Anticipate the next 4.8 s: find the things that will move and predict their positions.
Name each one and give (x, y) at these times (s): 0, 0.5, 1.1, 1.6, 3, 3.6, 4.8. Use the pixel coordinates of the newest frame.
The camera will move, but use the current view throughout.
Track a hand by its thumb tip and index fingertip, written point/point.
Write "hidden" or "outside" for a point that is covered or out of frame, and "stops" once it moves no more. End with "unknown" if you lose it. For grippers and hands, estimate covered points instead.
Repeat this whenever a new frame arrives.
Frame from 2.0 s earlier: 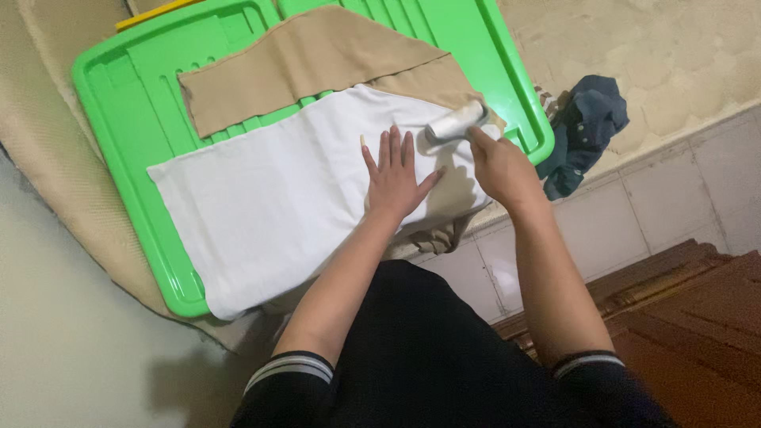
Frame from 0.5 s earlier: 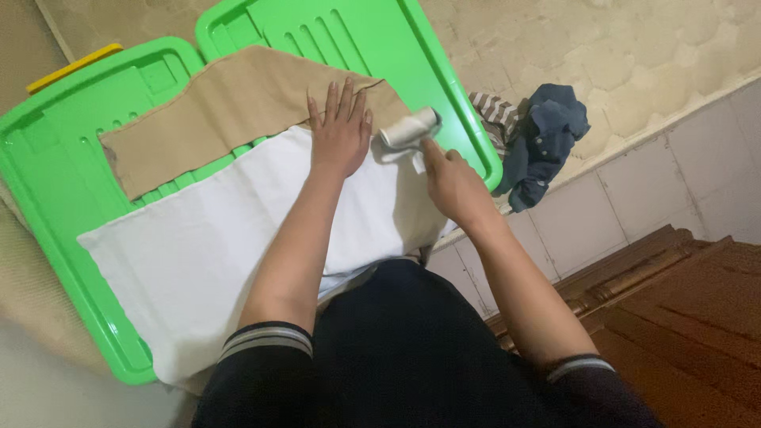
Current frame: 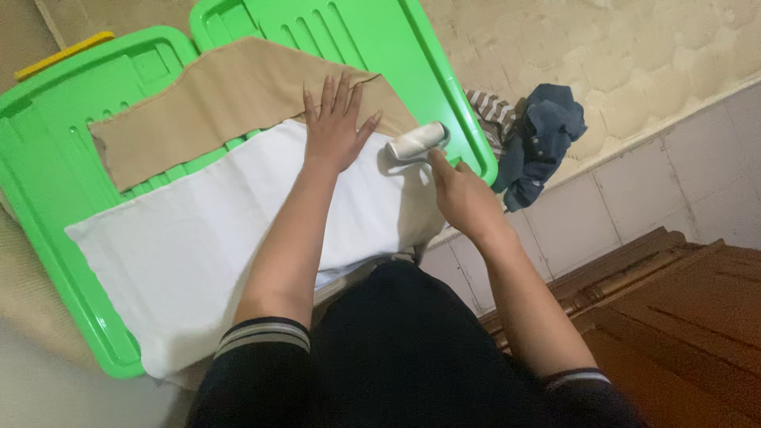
lint roller with gray handle: (419, 145) (437, 166) (422, 187) (411, 217) (399, 201) (432, 191) (441, 209)
left hand: (377, 118)/(357, 83) (376, 122)/(357, 87) (409, 181)/(407, 162) (435, 176)/(453, 152) (359, 211)/(356, 189) (374, 214)/(361, 181) unknown
right hand: (437, 171)/(432, 148) (459, 197)/(455, 174) (450, 224)/(444, 195) (457, 215)/(464, 216) (415, 243)/(429, 233) (453, 229)/(454, 197) (476, 250)/(460, 205)

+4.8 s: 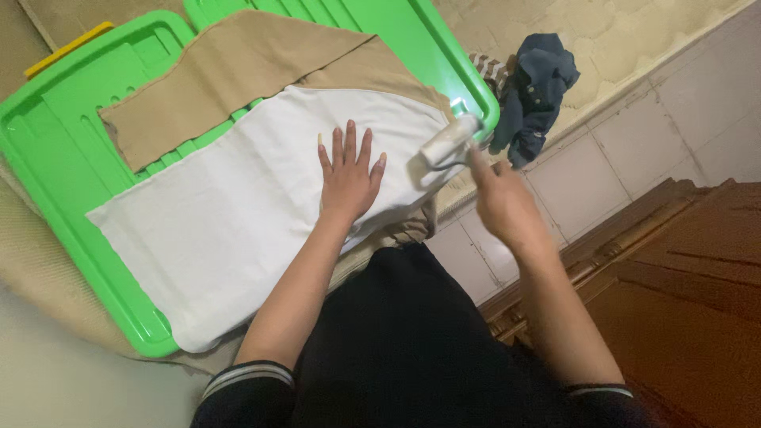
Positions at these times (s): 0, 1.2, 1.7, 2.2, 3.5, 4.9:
lint roller with gray handle: (451, 144) (423, 156) (421, 162) (397, 180) (380, 147) (388, 155)
right hand: (489, 181)/(470, 137) (450, 191)/(441, 159) (451, 195)/(437, 159) (420, 218)/(415, 183) (400, 192)/(399, 153) (410, 203)/(403, 157)

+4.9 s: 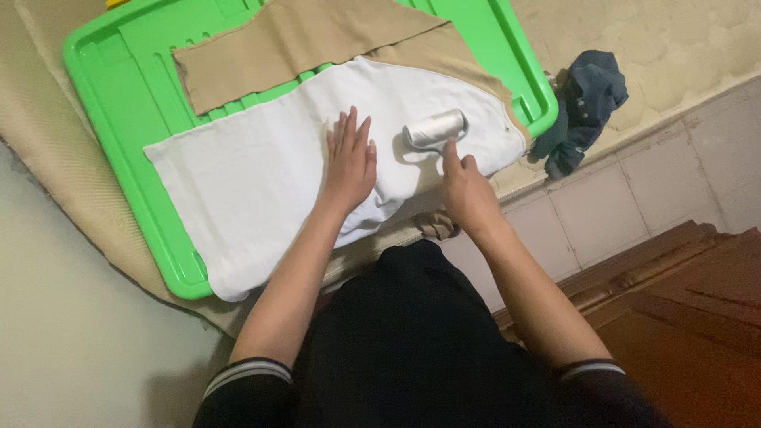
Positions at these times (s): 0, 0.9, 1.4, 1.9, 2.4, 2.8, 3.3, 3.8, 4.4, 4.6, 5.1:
lint roller with gray handle: (436, 131) (420, 154) (432, 171) (424, 159) (414, 139) (418, 148) (366, 148) (374, 161) (390, 187) (389, 175) (380, 176)
left hand: (374, 147)/(368, 117) (374, 153)/(358, 123) (373, 149)/(356, 121) (375, 149)/(357, 121) (375, 150)/(359, 120) (343, 155)/(331, 125) (310, 165)/(287, 140) (311, 166)/(284, 139) (285, 184)/(255, 160) (272, 200)/(241, 177) (255, 209)/(220, 184)
right hand: (451, 180)/(451, 135) (432, 187)/(432, 158) (449, 210)/(446, 173) (436, 203)/(440, 160) (432, 176)/(430, 144) (435, 188)/(432, 150) (384, 188)/(378, 153) (392, 201)/(387, 163) (411, 231)/(407, 192) (410, 222)/(404, 184) (399, 215)/(393, 178)

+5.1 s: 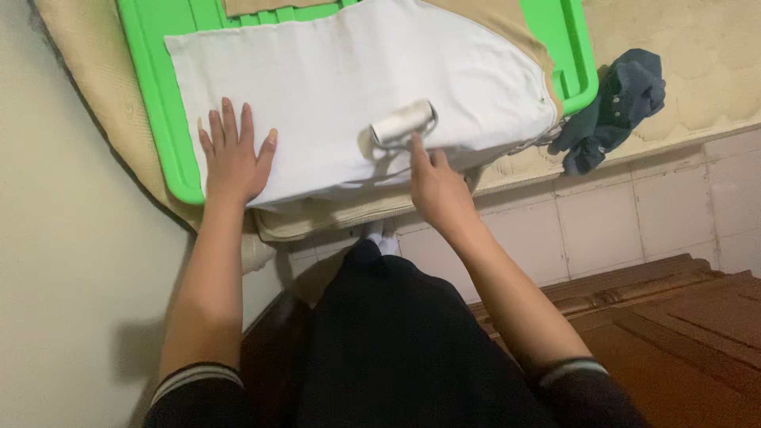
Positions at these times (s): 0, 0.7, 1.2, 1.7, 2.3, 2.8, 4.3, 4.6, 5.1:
lint roller with gray handle: (404, 125) (409, 142) (366, 146) (347, 110) (346, 109) (347, 128) (334, 108) (323, 132) (319, 141)
left hand: (274, 137)/(244, 106) (277, 142)/(250, 112) (270, 145)/(250, 122) (275, 149)/(251, 123) (290, 134)/(275, 102) (288, 131)/(272, 97) (286, 115)/(274, 81) (285, 112)/(274, 79) (271, 109)/(265, 78)
right hand: (416, 168)/(417, 130) (425, 187)/(423, 143) (376, 185)/(376, 154) (358, 151)/(357, 117) (348, 150)/(356, 116) (348, 163)/(355, 134) (338, 153)/(346, 120) (333, 171)/(330, 138) (332, 181)/(333, 148)

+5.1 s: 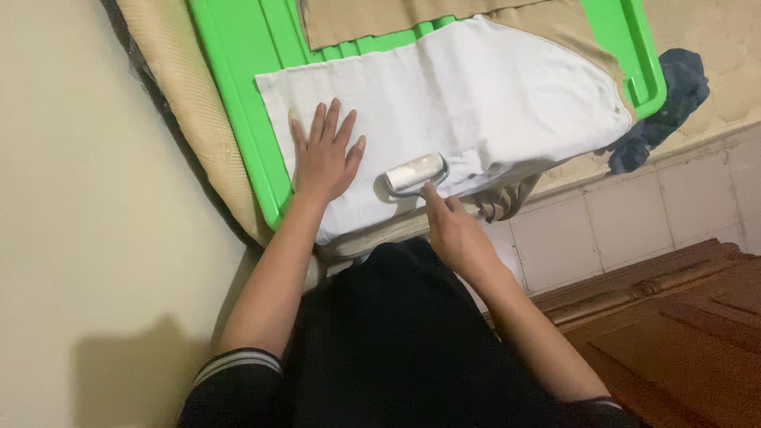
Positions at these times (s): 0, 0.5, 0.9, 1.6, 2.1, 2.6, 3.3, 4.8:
lint roller with gray handle: (416, 175) (410, 152) (413, 149) (415, 182) (413, 178) (388, 188) (386, 178) (405, 183)
left hand: (359, 144)/(351, 113) (353, 138)/(348, 112) (340, 136)/(334, 106) (342, 138)/(332, 107) (344, 138)/(332, 108) (340, 136)/(329, 114) (336, 137)/(326, 117) (343, 179)/(333, 158)
right hand: (430, 214)/(430, 181) (421, 195)/(419, 161) (418, 186)/(420, 155) (426, 221)/(424, 188) (424, 220)/(424, 187) (401, 231)/(400, 195) (393, 225)/(393, 192) (414, 221)/(411, 189)

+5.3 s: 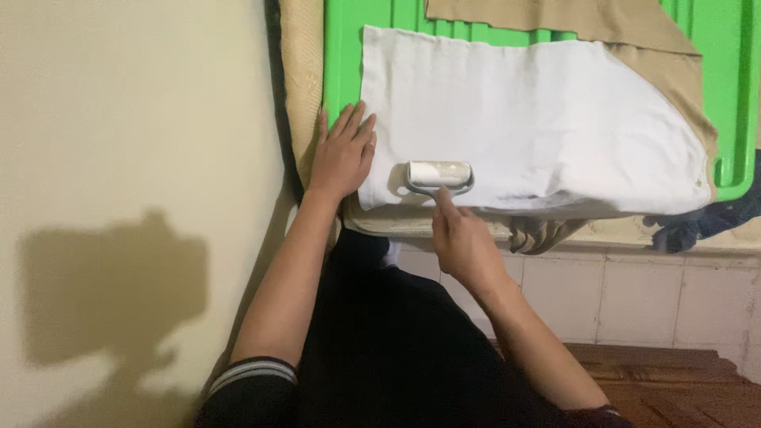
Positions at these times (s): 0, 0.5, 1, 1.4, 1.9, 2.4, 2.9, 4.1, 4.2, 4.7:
lint roller with gray handle: (439, 176) (407, 167) (413, 125) (414, 120) (400, 145) (396, 142) (402, 165) (483, 128) (505, 130) (483, 157)
left hand: (371, 140)/(371, 115) (370, 133)/(370, 116) (362, 133)/(369, 116) (363, 136)/(371, 118) (349, 131)/(363, 99) (342, 122)/(354, 101) (364, 120)/(377, 110) (370, 118)/(370, 100) stops
right hand: (437, 214)/(439, 184) (399, 209)/(411, 181) (403, 164)/(415, 134) (405, 156)/(416, 129) (400, 182)/(403, 154) (393, 180)/(399, 151) (397, 201)/(404, 176) (510, 176)/(513, 136) (533, 171)/(540, 137) (532, 173)/(523, 148)

